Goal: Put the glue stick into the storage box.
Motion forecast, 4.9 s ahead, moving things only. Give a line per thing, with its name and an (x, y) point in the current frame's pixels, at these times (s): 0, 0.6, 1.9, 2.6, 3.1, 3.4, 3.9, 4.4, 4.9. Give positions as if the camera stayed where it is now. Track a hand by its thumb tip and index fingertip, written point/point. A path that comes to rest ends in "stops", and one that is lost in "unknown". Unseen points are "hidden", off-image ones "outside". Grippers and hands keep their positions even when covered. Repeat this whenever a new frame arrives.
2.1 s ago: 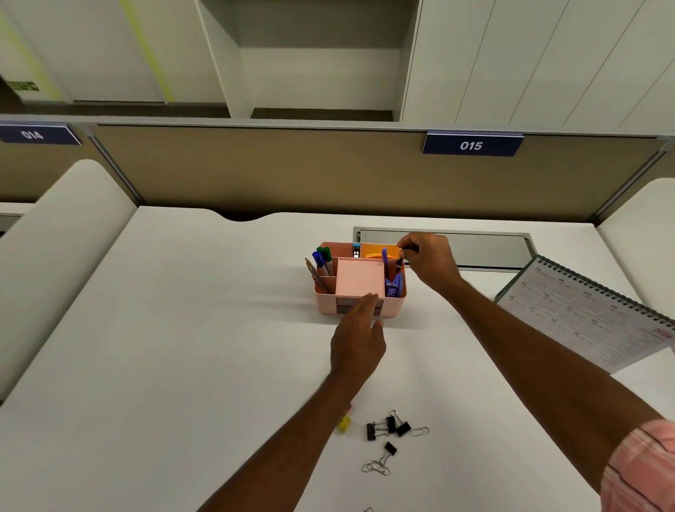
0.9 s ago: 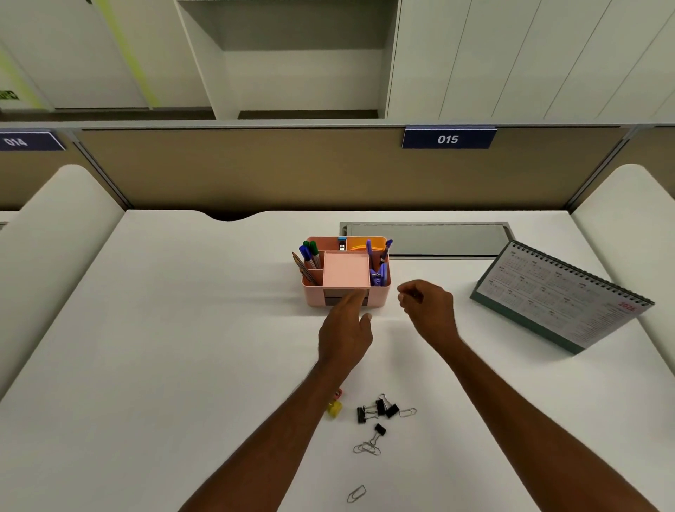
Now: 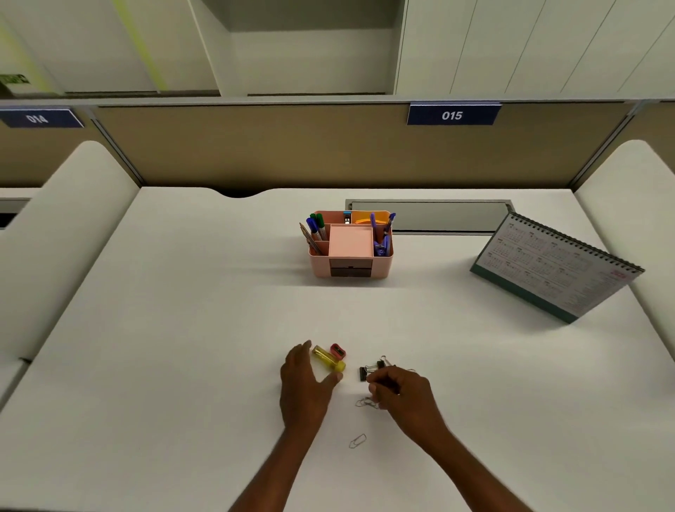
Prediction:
yellow glue stick: (328, 358) (335, 348) (336, 236) stops
small red sharpener-like eraser: (337, 350) (337, 350) (337, 350) (337, 350) (337, 350) (337, 350) (338, 350) (347, 304) (349, 255)
left hand: (339, 371)/(309, 341) (351, 362)/(325, 323) (346, 267)/(325, 239) (338, 265)/(317, 234) (326, 269)/(322, 254) (333, 336)/(329, 326) (341, 350)/(337, 335) (350, 310)/(344, 294) (341, 273)/(336, 258)
right hand: (374, 389)/(369, 383) (371, 364)/(363, 357) (335, 232)/(345, 239) (335, 230)/(345, 236) (340, 234)/(338, 237) (350, 268)/(347, 265) (355, 327)/(351, 323) (357, 313)/(345, 304) (355, 262)/(350, 256)

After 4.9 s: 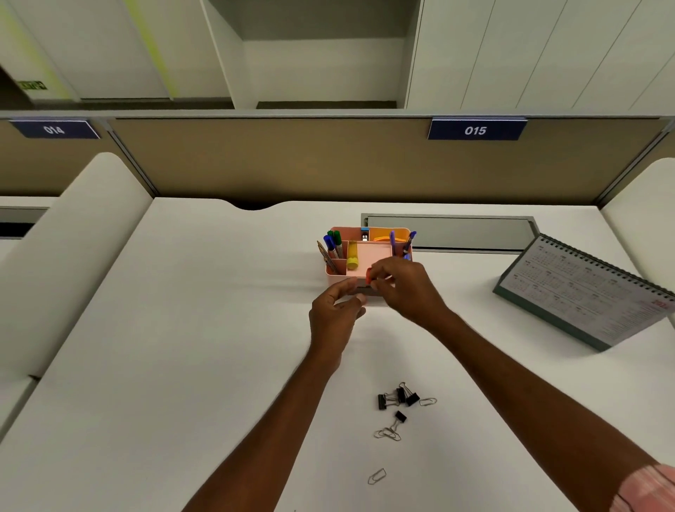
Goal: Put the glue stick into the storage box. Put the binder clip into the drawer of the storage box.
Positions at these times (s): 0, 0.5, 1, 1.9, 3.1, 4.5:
small red sharpener-like eraser: (369, 277) (363, 251) stops
clear plastic drawer: (366, 290) (366, 290) (366, 290) (366, 290) (367, 292) (366, 309)
left hand: (362, 296)/(356, 280) (353, 293)/(348, 283) (354, 297)/(352, 289) (356, 309)/(354, 297) (372, 320)/(365, 286) (372, 353)/(367, 311)
right hand: (376, 284)/(370, 278) (368, 258)/(365, 230) (369, 260)/(367, 240) (373, 259)/(372, 244) (451, 393)/(445, 388) (418, 410)/(416, 406)

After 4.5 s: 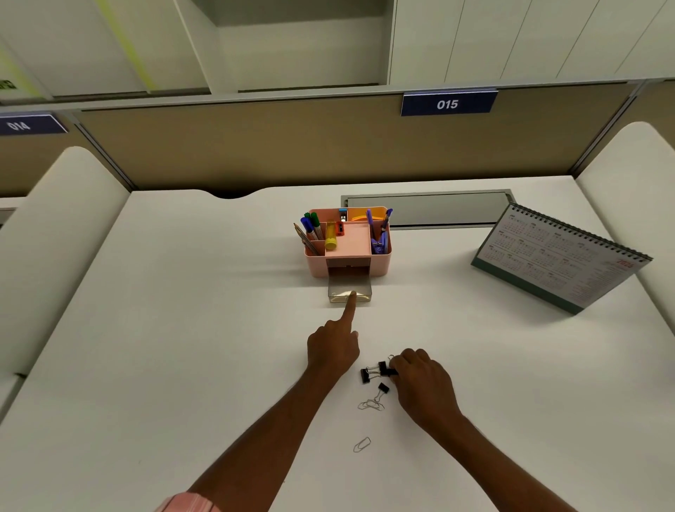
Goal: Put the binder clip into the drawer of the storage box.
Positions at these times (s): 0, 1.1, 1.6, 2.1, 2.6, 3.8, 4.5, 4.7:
black binder clip: (392, 371) (346, 280) (347, 285) (348, 287) (348, 287) hidden hidden hidden
black binder clip: (366, 375) (364, 372) (362, 375) (358, 377) (345, 351) (349, 283) hidden hidden
black binder clip: (383, 368) (383, 368) (383, 368) (383, 368) (368, 369) (369, 369) (378, 324) (366, 289)
left hand: (354, 329)/(347, 290) (366, 374)/(361, 361) (362, 381)/(363, 360) (354, 377)/(359, 365) (345, 357)/(348, 341) (350, 290)/(341, 291) (348, 346)/(344, 334) (379, 375)/(366, 363)
right hand: (400, 380)/(398, 377) (350, 279)/(352, 278) (349, 285)/(353, 282) (361, 302)/(360, 302) (369, 381)/(366, 361) (377, 371)/(371, 367) (377, 328)/(376, 319) (362, 293)/(363, 286)

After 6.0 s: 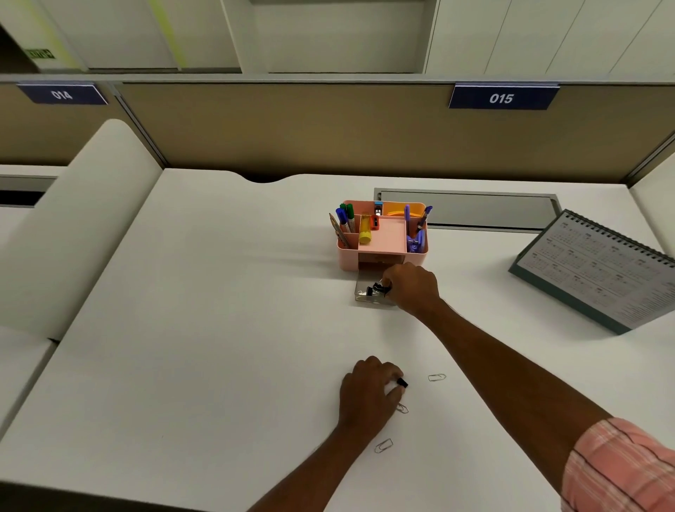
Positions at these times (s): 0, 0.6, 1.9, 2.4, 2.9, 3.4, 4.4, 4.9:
clear plastic drawer: (371, 291) (371, 291) (371, 291) (376, 288) (378, 274) (379, 269) (384, 264) (384, 264)
black binder clip: (401, 382) (394, 362) hidden hidden hidden hidden hidden hidden
left hand: (403, 382)/(399, 371) (395, 365)/(393, 357) (376, 283)/(369, 273) (343, 285)/(363, 297) (341, 262)/(362, 278) (341, 252)/(363, 268) (364, 247)/(366, 266) (365, 246)/(352, 269)
right hand: (387, 291)/(389, 284) (410, 304)/(406, 303) (412, 365)/(406, 350) (391, 320)/(394, 303) (391, 293)/(396, 286) (391, 277)/(393, 267) (370, 270)/(370, 265) (370, 270)/(369, 267)

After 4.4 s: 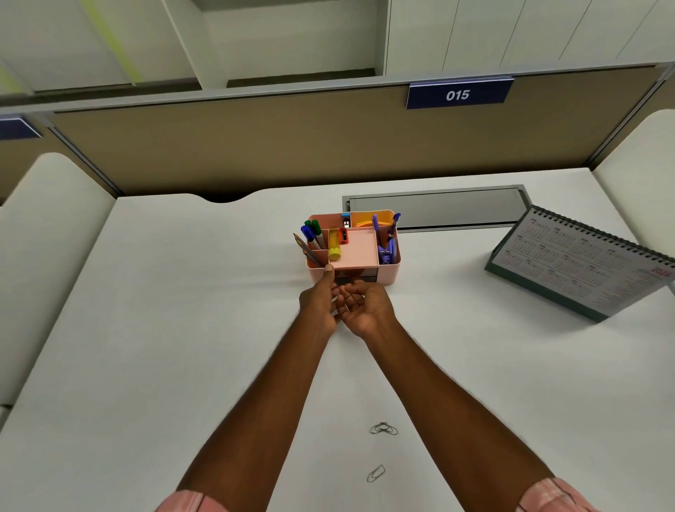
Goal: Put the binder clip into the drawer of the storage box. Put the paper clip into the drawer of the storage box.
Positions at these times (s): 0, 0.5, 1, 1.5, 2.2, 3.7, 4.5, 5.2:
clear plastic drawer: (355, 272) (355, 273) (355, 274) (355, 279) (355, 289) stops
metal paper clip: hidden hidden hidden hidden hidden (424, 397) (417, 409) (413, 408)
left hand: (333, 265)/(339, 283) (334, 264)/(326, 287) (333, 263)/(327, 288) (335, 263)/(326, 285) (321, 274)/(327, 292) (364, 397)/(363, 385) (395, 431)/(391, 421) (361, 454)/(376, 445)
right hand: (342, 289)/(343, 282) (342, 288)/(342, 284) (340, 295)/(349, 281) (347, 313)/(350, 295) (380, 320)/(387, 293) (429, 396)/(424, 397) (461, 442)/(442, 436) (447, 434)/(437, 430)

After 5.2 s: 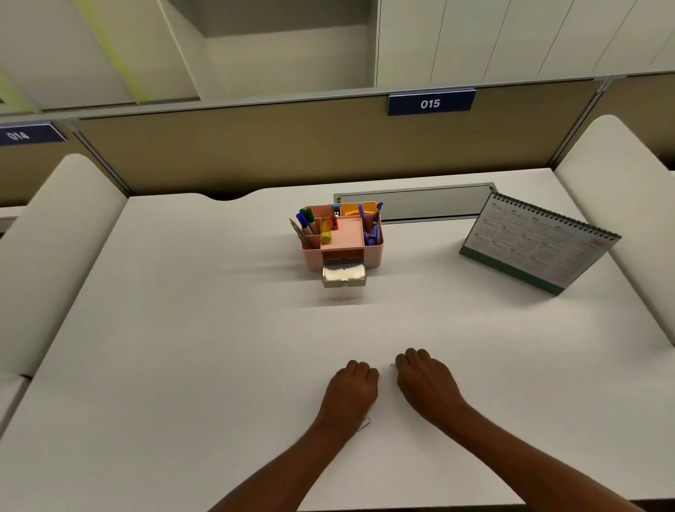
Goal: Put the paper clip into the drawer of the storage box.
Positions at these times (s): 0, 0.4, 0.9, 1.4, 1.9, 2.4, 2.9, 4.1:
metal paper clip: (394, 365) (382, 316) (344, 267) hidden hidden hidden hidden hidden
metal paper clip: (376, 377) (375, 372) (374, 373) (372, 374) (353, 331) (347, 265) hidden hidden
metal paper clip: hidden hidden hidden hidden (365, 389) (357, 433) (358, 435) (385, 348)
left hand: (349, 409)/(362, 399) (367, 385)/(367, 388) (368, 371)/(370, 371) (368, 371)/(366, 372) (349, 332)/(348, 331) (344, 263)/(344, 264) (346, 265)/(345, 266) (372, 360)/(363, 351)
right hand: (425, 388)/(415, 383) (388, 317)/(389, 320) (349, 266)/(353, 261) (352, 269)/(354, 260) (371, 381)/(372, 379) (402, 451)/(388, 447) (405, 449)/(392, 445) (403, 350)/(398, 350)

